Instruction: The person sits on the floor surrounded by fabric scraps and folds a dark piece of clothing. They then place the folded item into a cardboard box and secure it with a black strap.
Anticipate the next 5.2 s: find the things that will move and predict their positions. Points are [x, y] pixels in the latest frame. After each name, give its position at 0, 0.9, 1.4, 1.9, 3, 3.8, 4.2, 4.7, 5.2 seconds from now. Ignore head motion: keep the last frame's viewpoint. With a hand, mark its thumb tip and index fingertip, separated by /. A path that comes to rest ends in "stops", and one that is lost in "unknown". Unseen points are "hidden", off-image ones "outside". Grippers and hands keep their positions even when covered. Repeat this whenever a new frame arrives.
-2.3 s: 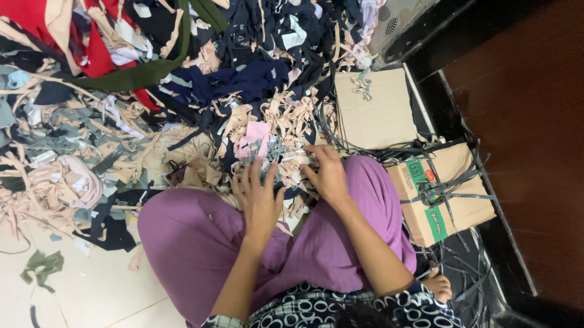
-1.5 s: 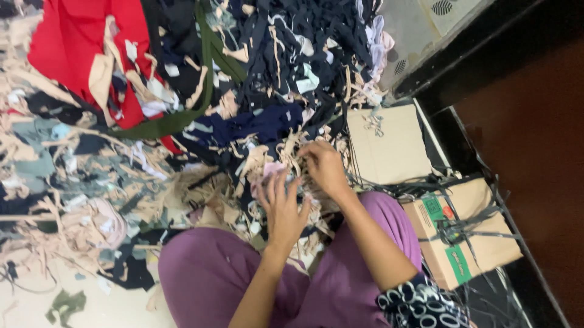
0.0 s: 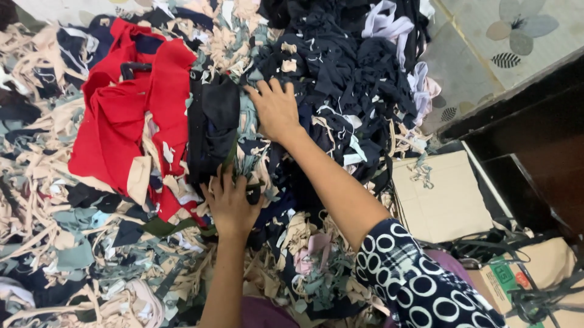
olive green fabric strip: [228, 173] [225, 109] [232, 105] [229, 122] [216, 187] stops
bunch of beige fabric strips: [233, 32] [233, 32] [245, 28] [221, 16] [267, 135] [280, 124] [344, 119] [383, 197] [356, 279]
left hand: [261, 193]/[242, 185] [237, 113]/[221, 102] [241, 106]/[227, 100] [238, 124]/[224, 116] [239, 166]/[238, 155] [228, 153]/[231, 134] [227, 147]/[220, 134] [300, 212]/[297, 201] [328, 263]/[311, 248]
right hand: [263, 126]/[247, 88] [244, 81]/[232, 35] [241, 43]/[246, 38] [241, 51]/[243, 42] [298, 142]/[313, 113] [313, 100]/[298, 84] [347, 59]/[351, 61] [389, 149]/[374, 136] [364, 236]/[358, 229]

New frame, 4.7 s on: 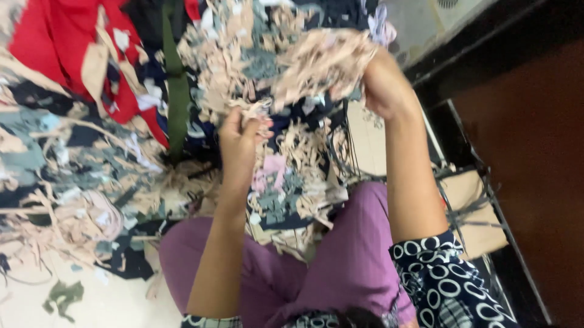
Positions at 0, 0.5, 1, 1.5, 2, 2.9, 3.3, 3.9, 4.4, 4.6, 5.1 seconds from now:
bunch of beige fabric strips: [319, 66] [296, 165] [299, 156] [302, 156] [302, 159] [302, 174] [303, 172] [302, 171] [304, 170] [301, 165] [297, 166]
left hand: [259, 119]/[257, 111] [286, 181]/[272, 171] [273, 176]/[254, 163] [269, 162]/[266, 154] [288, 189]/[284, 183] [286, 213]/[278, 190] [294, 221]/[289, 195] [292, 215]/[291, 210] [282, 190]/[281, 184] [291, 192]/[288, 176] [285, 175]/[288, 164]
right hand: [343, 70]/[330, 56] [319, 159]/[314, 152] [315, 152]/[321, 127] [331, 157]/[328, 150] [310, 174]/[309, 166] [332, 197]/[328, 178] [314, 211]/[305, 206] [326, 196]/[325, 186] [336, 173]/[334, 169] [305, 174]/[311, 158] [304, 163]/[298, 152]

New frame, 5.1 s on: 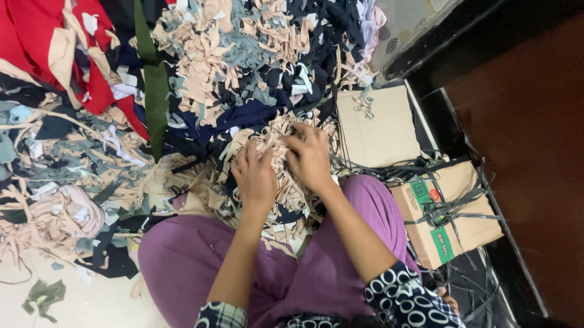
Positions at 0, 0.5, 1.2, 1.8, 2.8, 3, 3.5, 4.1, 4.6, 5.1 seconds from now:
bunch of beige fabric strips: [281, 153] [271, 153] [271, 160] [271, 160] [271, 160] [271, 160] [271, 160] [276, 163] [275, 170] [267, 158]
left hand: [268, 162]/[271, 151] [244, 162]/[241, 147] [271, 212]/[249, 191] [282, 217]/[284, 212] [218, 162]/[206, 164] [214, 153]/[207, 155] [182, 122]/[183, 137] [227, 175]/[222, 184] [222, 183]/[215, 186] [267, 187]/[256, 163]
right hand: [288, 150]/[281, 138] [290, 146]/[284, 134] [314, 185]/[313, 170] [294, 210]/[296, 205] [237, 107]/[230, 106] [231, 104]/[232, 102] [213, 128]/[209, 128] [314, 151]/[320, 156] [312, 159]/[317, 165] [274, 175]/[271, 152]

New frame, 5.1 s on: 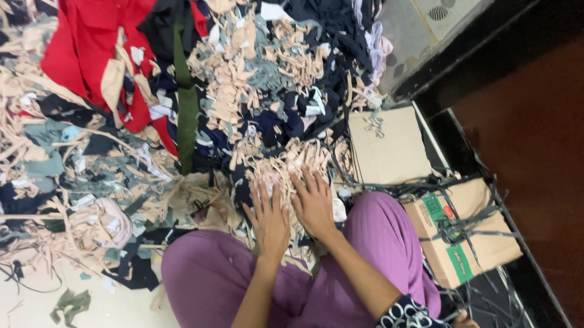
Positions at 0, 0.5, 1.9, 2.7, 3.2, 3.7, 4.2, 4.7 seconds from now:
large black fabric piece: [164, 26] [164, 26] [192, 97] [169, 198] [182, 219] [168, 302] [217, 300] outside
left hand: [286, 205]/[276, 182] [286, 205]/[275, 184] [205, 118]/[221, 126] [182, 217]/[175, 205] [172, 206]/[162, 191] [186, 261]/[196, 239] [237, 266]/[216, 242] outside
right hand: [294, 194]/[291, 173] [289, 198]/[288, 175] [226, 163]/[223, 159] [193, 138]/[198, 139] [199, 230]/[211, 234] [208, 300]/[208, 281] [249, 269]/[250, 238] outside/[280, 284]

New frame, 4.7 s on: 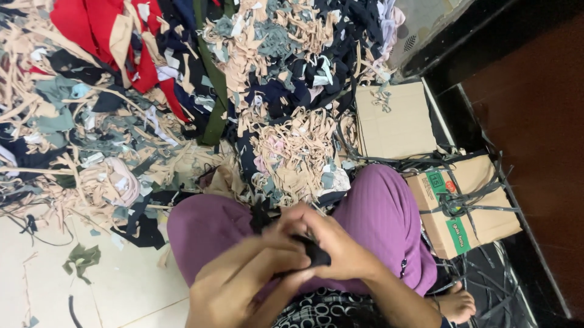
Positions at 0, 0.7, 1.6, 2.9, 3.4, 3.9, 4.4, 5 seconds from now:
large black fabric piece: [306, 251] [272, 176] [268, 170] [269, 165] [265, 164] [269, 166] [262, 165] [260, 167]
left hand: [310, 268]/[303, 263] [257, 117]/[255, 113] [254, 202]/[250, 203] [279, 211]/[279, 207] [276, 204]/[277, 203] [276, 215]/[278, 211] [281, 155]/[270, 131] [280, 155]/[269, 130]
right hand: [289, 269]/[283, 227] [281, 195]/[277, 187] [288, 208]/[280, 185] [295, 225]/[295, 224] [293, 204]/[295, 205] [295, 212]/[301, 213] [279, 191]/[281, 164] [277, 190]/[280, 163]

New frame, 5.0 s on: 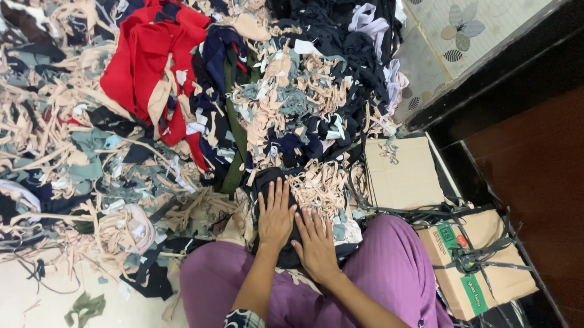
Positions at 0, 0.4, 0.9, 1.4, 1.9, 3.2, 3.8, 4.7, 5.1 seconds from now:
large black fabric piece: [276, 217] [290, 235] stops
tapered beige fabric piece: [250, 27] [250, 27] [252, 27] [293, 119] [277, 84] [286, 69] stops
long navy fabric piece: [292, 146] [292, 146] [292, 146] hidden hidden [288, 142] [295, 128] [300, 145] [300, 145]
small slate blue fabric piece: hidden hidden hidden hidden hidden [325, 126] [341, 95] [332, 192] [318, 205]
left hand: [295, 204]/[286, 181] [274, 180]/[270, 162] [257, 157]/[263, 147] [276, 149]/[280, 140] [284, 150]/[282, 130] [260, 158]/[260, 140] [300, 149]/[297, 139] [320, 195]/[321, 194] [324, 205]/[319, 201]
right hand: [291, 240]/[296, 214] [280, 129]/[279, 124] [255, 32]/[259, 32] [303, 128]/[303, 127] [286, 107]/[279, 105] [330, 111]/[329, 117] [344, 99]/[345, 77] [333, 190]/[347, 186] [317, 205]/[323, 200]

